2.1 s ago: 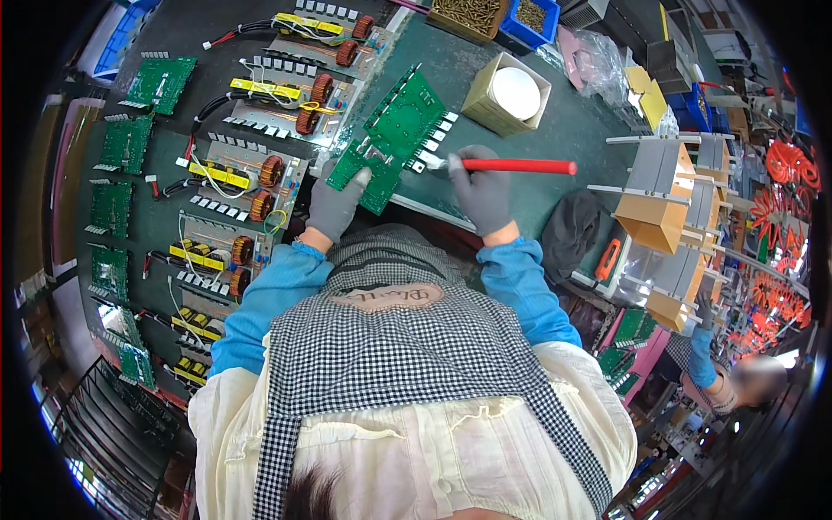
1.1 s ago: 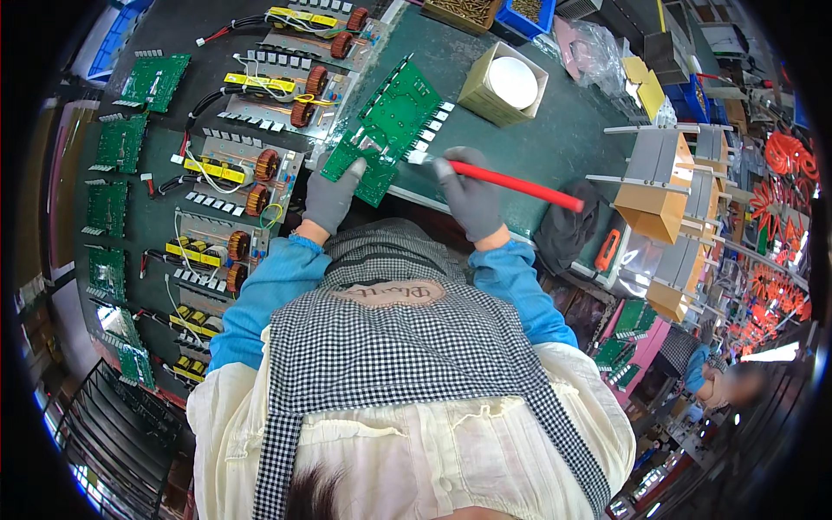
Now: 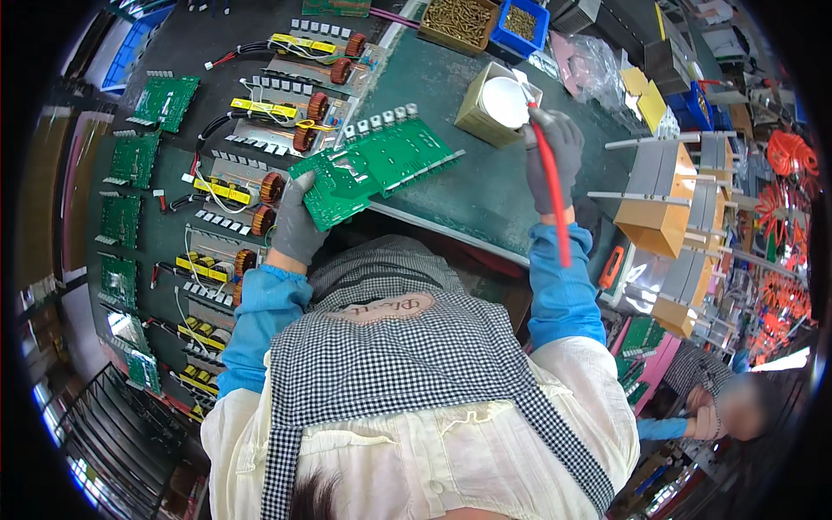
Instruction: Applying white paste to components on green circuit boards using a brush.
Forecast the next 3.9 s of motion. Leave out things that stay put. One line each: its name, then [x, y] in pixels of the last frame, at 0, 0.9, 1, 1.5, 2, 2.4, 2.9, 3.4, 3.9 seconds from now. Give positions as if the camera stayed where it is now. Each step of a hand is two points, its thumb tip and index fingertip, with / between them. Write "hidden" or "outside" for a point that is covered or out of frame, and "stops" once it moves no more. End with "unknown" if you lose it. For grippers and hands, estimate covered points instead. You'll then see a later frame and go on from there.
green circuit board: [372, 166] [394, 192] stops
red-handled brush: [550, 172] [539, 159] [533, 156] [538, 153] [515, 148] [527, 142] [503, 137] [513, 136] [538, 136]
left hand: [315, 174]/[335, 161] [349, 149]/[357, 154] stops
right hand: [527, 129]/[533, 114] [485, 167]/[489, 163] [482, 170]/[486, 165] [486, 166]/[489, 162] [471, 163]/[475, 161] [472, 159]/[477, 155] [459, 158]/[462, 154] [459, 157]/[464, 152] [477, 146]/[482, 142]

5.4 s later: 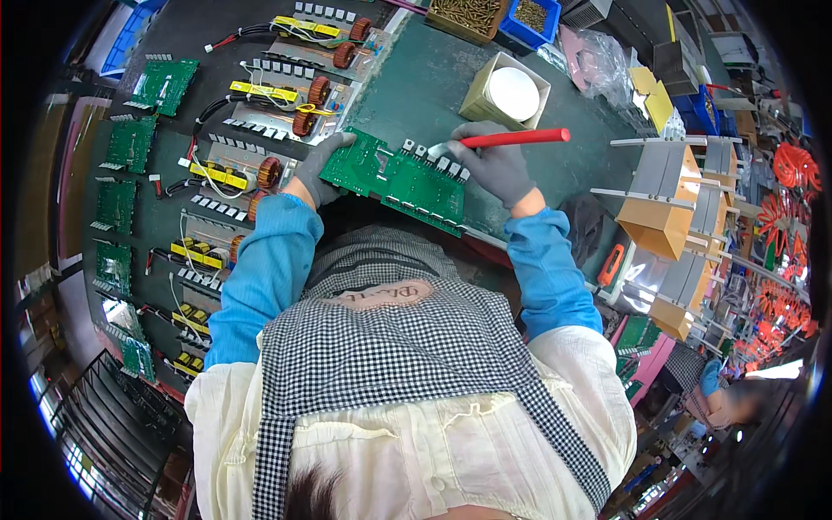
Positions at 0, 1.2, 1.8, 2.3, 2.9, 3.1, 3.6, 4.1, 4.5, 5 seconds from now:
red-handled brush: [499, 139] [490, 128] [491, 123] [612, 148] [585, 130] [592, 155] [479, 115] [476, 118] [491, 112] [479, 116]
right hand: [455, 145]/[460, 136] [442, 142]/[445, 135] [438, 140]/[443, 134] [553, 103]/[559, 99] [540, 95]/[547, 89] [548, 109]/[555, 102] [425, 137]/[431, 127] [428, 134]/[434, 124] [433, 129]/[439, 119] [437, 136]/[440, 128]

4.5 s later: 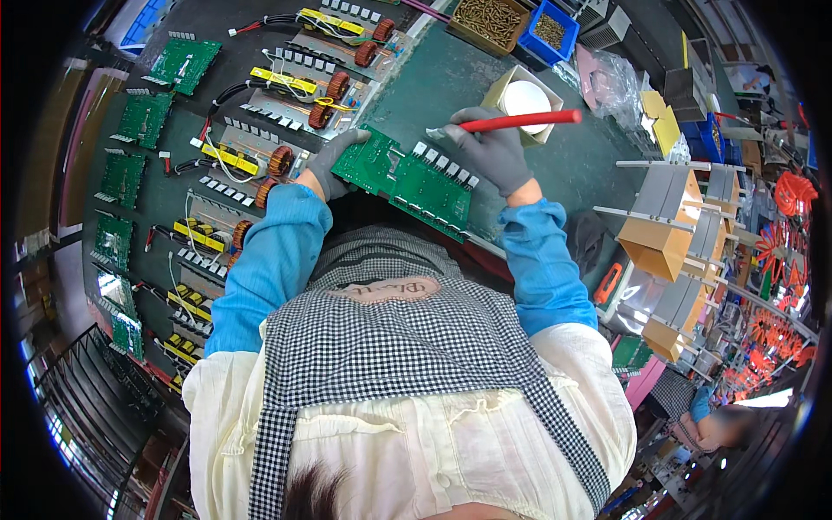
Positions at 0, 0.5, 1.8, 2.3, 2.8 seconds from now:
green circuit board: [406, 179] [405, 180] [405, 182] [298, 4] outside
red-handled brush: [504, 122] [492, 126] [548, 154] [650, 184] [668, 230]
left hand: [364, 132]/[373, 139] [363, 132]/[371, 139] [362, 136]/[373, 141] [257, 59]/[281, 40] outside
right hand: [447, 134]/[453, 125] [450, 141]/[453, 134] [499, 159]/[502, 154] [640, 175]/[637, 151] [655, 209]/[659, 194]

